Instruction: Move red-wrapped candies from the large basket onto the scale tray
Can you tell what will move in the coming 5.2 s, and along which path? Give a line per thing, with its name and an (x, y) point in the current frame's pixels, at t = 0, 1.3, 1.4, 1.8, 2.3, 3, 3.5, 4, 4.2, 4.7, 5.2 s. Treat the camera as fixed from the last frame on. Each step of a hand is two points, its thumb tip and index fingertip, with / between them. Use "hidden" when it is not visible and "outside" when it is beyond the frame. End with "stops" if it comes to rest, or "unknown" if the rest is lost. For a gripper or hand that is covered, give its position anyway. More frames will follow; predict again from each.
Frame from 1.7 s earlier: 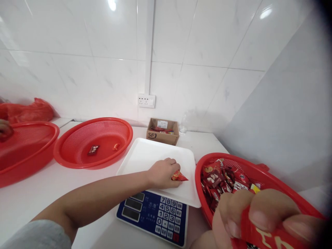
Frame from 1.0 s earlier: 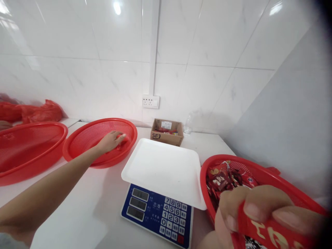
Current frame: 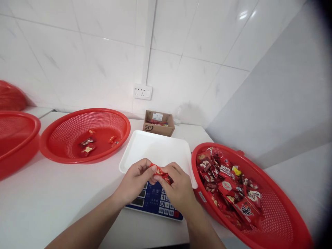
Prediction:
orange-red candy with gold lettering: (159, 171) (158, 181) (159, 183) (159, 182) (154, 174) (162, 152) stops
dark red candy with black and white picture: (168, 178) (164, 187) (164, 189) (165, 187) (168, 183) (161, 184) (159, 191) (159, 175) (162, 164) (166, 163) (166, 163)
left hand: (157, 165)/(155, 174) (156, 174)/(153, 188) (158, 177)/(154, 190) (155, 174)/(154, 189) (149, 169)/(147, 174) (162, 195)/(161, 201) (154, 194)/(164, 201) (158, 183)/(159, 192) (165, 198)/(163, 208) (170, 228)/(167, 231) (172, 232)/(168, 229)
right hand: (157, 174)/(156, 174) (153, 182)/(151, 177) (152, 183)/(151, 181) (152, 181)/(152, 178) (156, 175)/(153, 172) (164, 177)/(161, 164) (160, 200)/(146, 187) (163, 173)/(161, 166) (172, 167)/(174, 156) (219, 207)/(208, 189) (225, 200)/(219, 193)

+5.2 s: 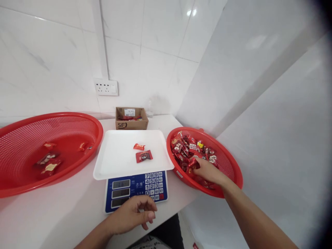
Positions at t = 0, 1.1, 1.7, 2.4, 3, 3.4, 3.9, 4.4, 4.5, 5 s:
shiny red candy with cream label: (192, 163) (128, 177) (127, 177) (131, 179) (128, 196) (132, 205) (132, 205) (134, 217) stops
flat dark red packet with gold lettering: hidden (142, 177) (146, 178) (147, 184) (151, 206) (155, 214) (159, 205) (164, 222) (164, 221) (162, 219)
orange-red candy with gold lettering: hidden hidden hidden hidden (106, 198) (107, 207) (103, 211) (105, 219) stops
orange-red candy with gold lettering: hidden hidden (124, 197) (120, 201) (112, 217) hidden hidden hidden hidden hidden
left hand: (158, 215)/(156, 214) (133, 183)/(139, 174) (122, 176)/(133, 172) (126, 182)/(128, 175) (122, 206)/(122, 186) (126, 215)/(125, 195) (127, 218)/(123, 194) (133, 227)/(134, 201) (132, 228)/(134, 201) (133, 237)/(132, 202)
right hand: (195, 171)/(190, 167) (128, 189)/(129, 170) (132, 188)/(133, 176) (137, 184)/(133, 175) (138, 199)/(132, 187) (137, 208)/(131, 197) (137, 215)/(134, 191) (143, 222)/(137, 202) (144, 221)/(138, 202) (139, 226)/(134, 203)

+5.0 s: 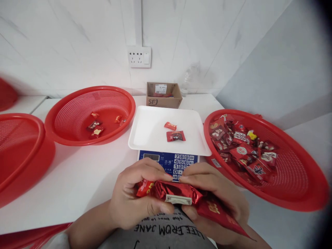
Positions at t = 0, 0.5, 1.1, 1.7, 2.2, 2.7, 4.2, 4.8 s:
shiny red candy with cream label: (177, 194) (177, 193) (177, 192) (176, 191) (172, 190) (174, 181) (175, 180) (168, 138)
flat dark red packet with gold lettering: (217, 211) (216, 209) (215, 208) (215, 207) (211, 193) (213, 186) (217, 203) (188, 161)
orange-red candy with gold lettering: (146, 188) (146, 187) (146, 187) (145, 185) hidden hidden (146, 176) (151, 166)
left hand: (176, 213)/(175, 180) (177, 214)/(176, 179) (175, 212)/(174, 179) (175, 210)/(174, 179) (161, 202)/(168, 185) (166, 191)/(171, 180) (167, 188)/(159, 162) (146, 154)/(149, 136)
right hand: (181, 204)/(178, 181) (182, 206)/(179, 182) (180, 202)/(178, 179) (179, 206)/(177, 179) (186, 198)/(180, 197) (182, 189)/(182, 182) (185, 194)/(197, 185) (169, 160)/(167, 158)

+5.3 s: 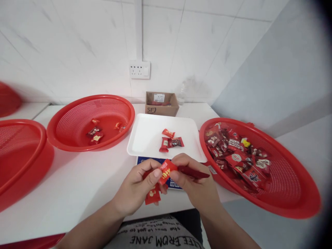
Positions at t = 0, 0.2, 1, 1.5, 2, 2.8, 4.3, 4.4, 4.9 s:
flat dark red packet with gold lettering: (193, 173) (190, 176) (192, 171) (195, 147) (180, 165) (186, 144) (191, 147) stops
orange-red candy with gold lettering: (166, 172) (171, 180) (169, 174) (176, 149) stops
orange-red candy with gold lettering: (153, 196) (154, 200) (156, 189) (158, 167) (160, 191) (159, 162) (178, 183) (178, 183) (180, 184)
left hand: (162, 169)/(163, 175) (165, 172)/(164, 183) (167, 169)/(162, 180) (157, 173)/(157, 156) (169, 169)/(170, 176) (161, 166)/(156, 152) (175, 180)/(176, 189) (174, 180)/(177, 189) (172, 180)/(175, 191)
right hand: (170, 173)/(172, 170) (171, 194)/(165, 170) (173, 172)/(169, 167) (185, 147)/(187, 142) (172, 170)/(171, 169) (181, 156)/(180, 142) (174, 193)/(171, 186) (172, 194)/(170, 183) (168, 191)/(162, 177)

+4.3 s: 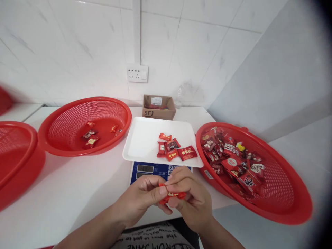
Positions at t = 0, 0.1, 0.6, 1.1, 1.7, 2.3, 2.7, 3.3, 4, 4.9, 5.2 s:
orange-red candy with gold lettering: (172, 194) (173, 194) (175, 196) (163, 172) (163, 177) (165, 166) (177, 132) stops
orange-red candy with gold lettering: hidden hidden hidden hidden hidden (149, 175) (157, 174) (166, 175) (174, 190) stops
left hand: (170, 188)/(172, 197) (170, 188)/(173, 197) (167, 189)/(171, 200) (160, 172)/(160, 171) (160, 172)/(160, 172) (159, 171)/(156, 167) (156, 168)/(153, 162) (163, 174)/(158, 177) (168, 184)/(163, 188) (171, 184)/(165, 191) (171, 182)/(165, 190)
right hand: (169, 202)/(166, 194) (167, 204)/(165, 192) (163, 200)/(157, 185) (163, 176)/(159, 168) (167, 174)/(160, 175) (173, 163)/(169, 162) (165, 171)/(161, 163) (161, 183)/(160, 176) (165, 199)/(165, 185) (164, 201)/(162, 184) (164, 194)/(160, 183)

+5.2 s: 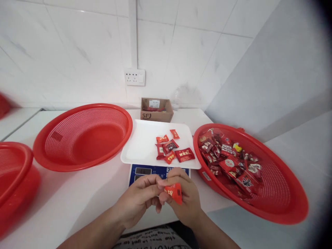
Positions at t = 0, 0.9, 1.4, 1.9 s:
orange-red candy with gold lettering: (162, 139) (162, 139) (152, 143) hidden
flat dark red packet with gold lettering: (184, 155) (172, 154) (162, 151) (179, 150)
orange-red candy with gold lettering: (174, 134) (174, 134) (162, 135) (165, 136)
orange-red candy with gold lettering: (173, 192) (145, 151) stops
left hand: (168, 184)/(162, 193) (151, 166)/(153, 159) (143, 166)/(147, 158) (143, 167)/(148, 160)
right hand: (161, 196)/(157, 185) (164, 153)/(168, 139) (151, 150)/(152, 138) (145, 163)/(140, 151)

